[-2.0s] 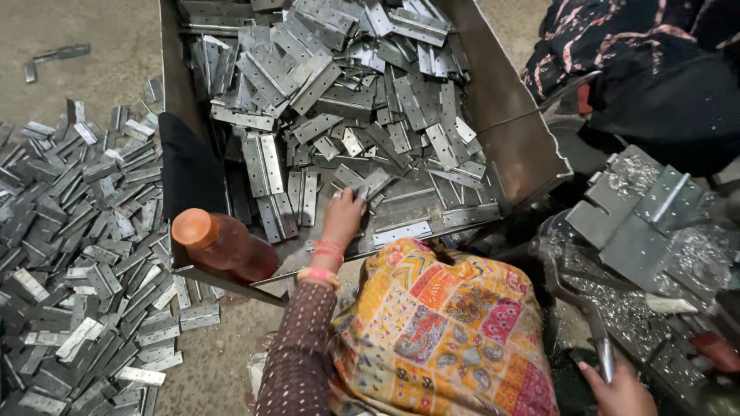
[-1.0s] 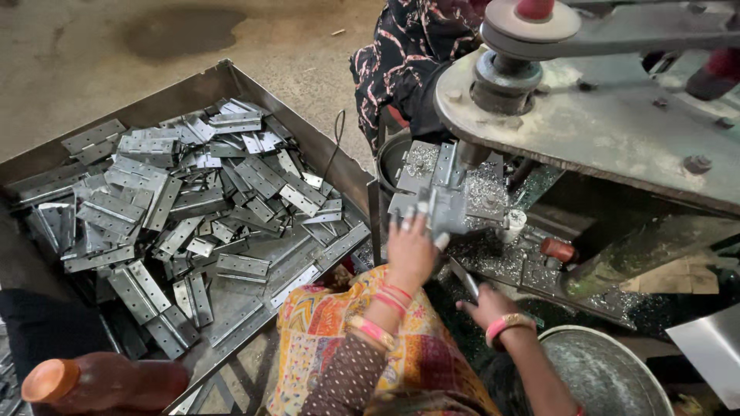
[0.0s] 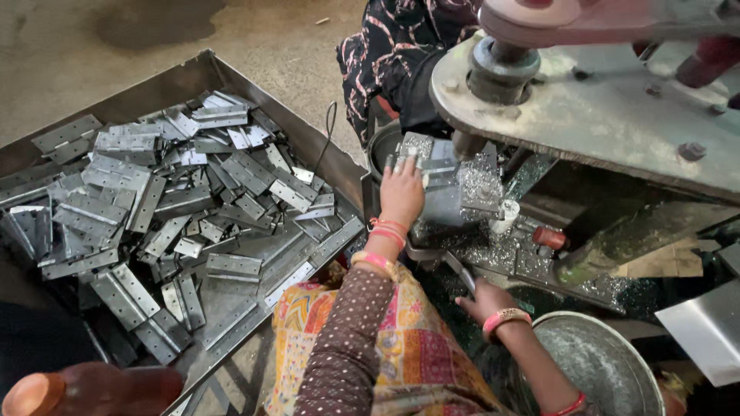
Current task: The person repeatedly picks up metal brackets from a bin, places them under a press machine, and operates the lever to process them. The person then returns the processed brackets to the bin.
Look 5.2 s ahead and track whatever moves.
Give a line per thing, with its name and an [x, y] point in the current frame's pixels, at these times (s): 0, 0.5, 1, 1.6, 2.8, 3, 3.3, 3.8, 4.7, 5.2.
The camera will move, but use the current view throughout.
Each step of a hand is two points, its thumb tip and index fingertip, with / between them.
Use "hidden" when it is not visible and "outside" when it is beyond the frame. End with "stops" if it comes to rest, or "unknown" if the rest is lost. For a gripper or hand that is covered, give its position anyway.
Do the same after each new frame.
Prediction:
steel hinge bracket: [430, 171] [442, 184] [441, 180] [444, 168] [448, 221] [444, 204] [432, 195] [437, 195] [440, 190] [442, 174]
bent metal machine lever: [461, 273] [463, 275] [462, 297] [461, 294] [462, 274] [462, 276] [457, 270] [455, 266] [457, 298] [458, 296]
left hand: [422, 181]/[417, 172] [442, 217]/[437, 212] [437, 210]/[434, 206] [443, 204]/[439, 203] [445, 244]/[441, 228] [461, 221]/[459, 215] [439, 216]/[439, 206] [441, 218]/[431, 205] [434, 211]/[432, 204] [435, 202]/[433, 199]
right hand: [459, 302]/[480, 293] [457, 301]/[481, 291] [457, 316]/[474, 312] [456, 317]/[474, 310] [469, 270]/[496, 255] [467, 270]/[495, 255] [467, 271]/[495, 256] [462, 276]/[487, 261] [452, 321]/[470, 310] [454, 315]/[472, 308]

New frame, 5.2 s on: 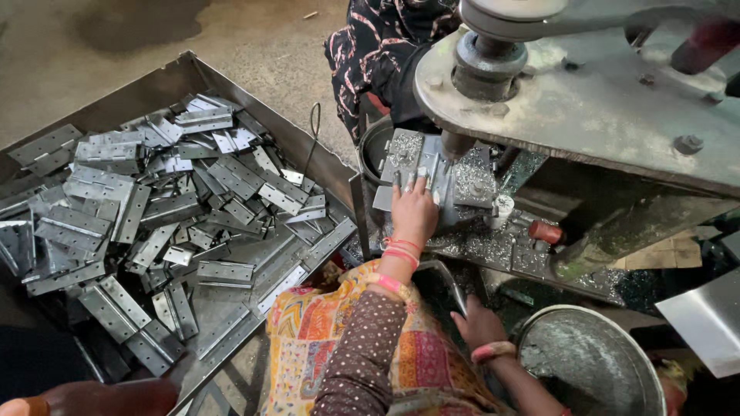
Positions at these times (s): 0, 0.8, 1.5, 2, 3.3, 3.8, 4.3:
steel hinge bracket: [435, 171] [433, 166] [433, 159] [432, 190] [432, 151] stops
bent metal machine lever: [456, 292] [454, 290] [459, 281] [454, 266] [481, 269] stops
left hand: [429, 199]/[426, 197] [432, 213]/[430, 209] [428, 198]/[426, 195] [432, 217]/[420, 198] [386, 272]/[376, 248] [383, 269]/[367, 242] [278, 253]/[279, 236]
right hand: [453, 313]/[470, 304] [451, 317]/[469, 306] [451, 299]/[472, 287] [459, 275]/[479, 256] unknown

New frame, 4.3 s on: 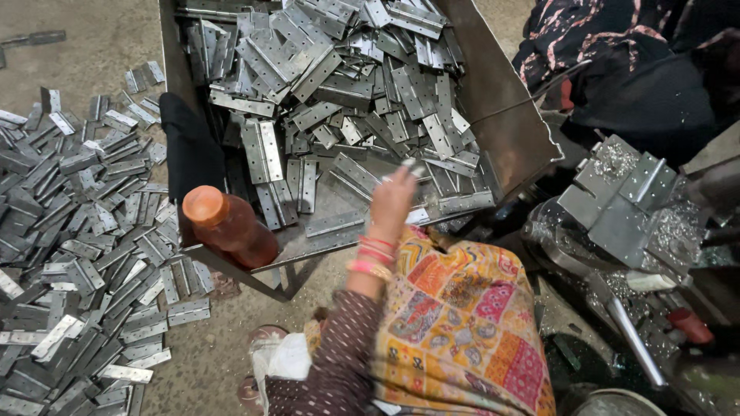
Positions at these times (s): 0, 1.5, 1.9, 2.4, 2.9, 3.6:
steel hinge bracket: [650, 181] [650, 181] [650, 181] [650, 181] [655, 174] [664, 168]
steel hinge bracket: [355, 177] [382, 199] [598, 216] [607, 226] [614, 217] [619, 208]
bent metal machine lever: [626, 327] [591, 320] [559, 294] [553, 296] [525, 316] [524, 314]
left hand: [407, 186]/[417, 171] [370, 214]/[376, 199] [559, 215]/[576, 196] [588, 242]/[575, 226] [582, 239]/[580, 225] [583, 229]/[581, 222]
right hand: [701, 338]/[733, 307] [581, 337]/[592, 347] [561, 316]/[578, 329] [554, 319]/[573, 328] [522, 337]/[538, 341] [520, 339]/[538, 344]

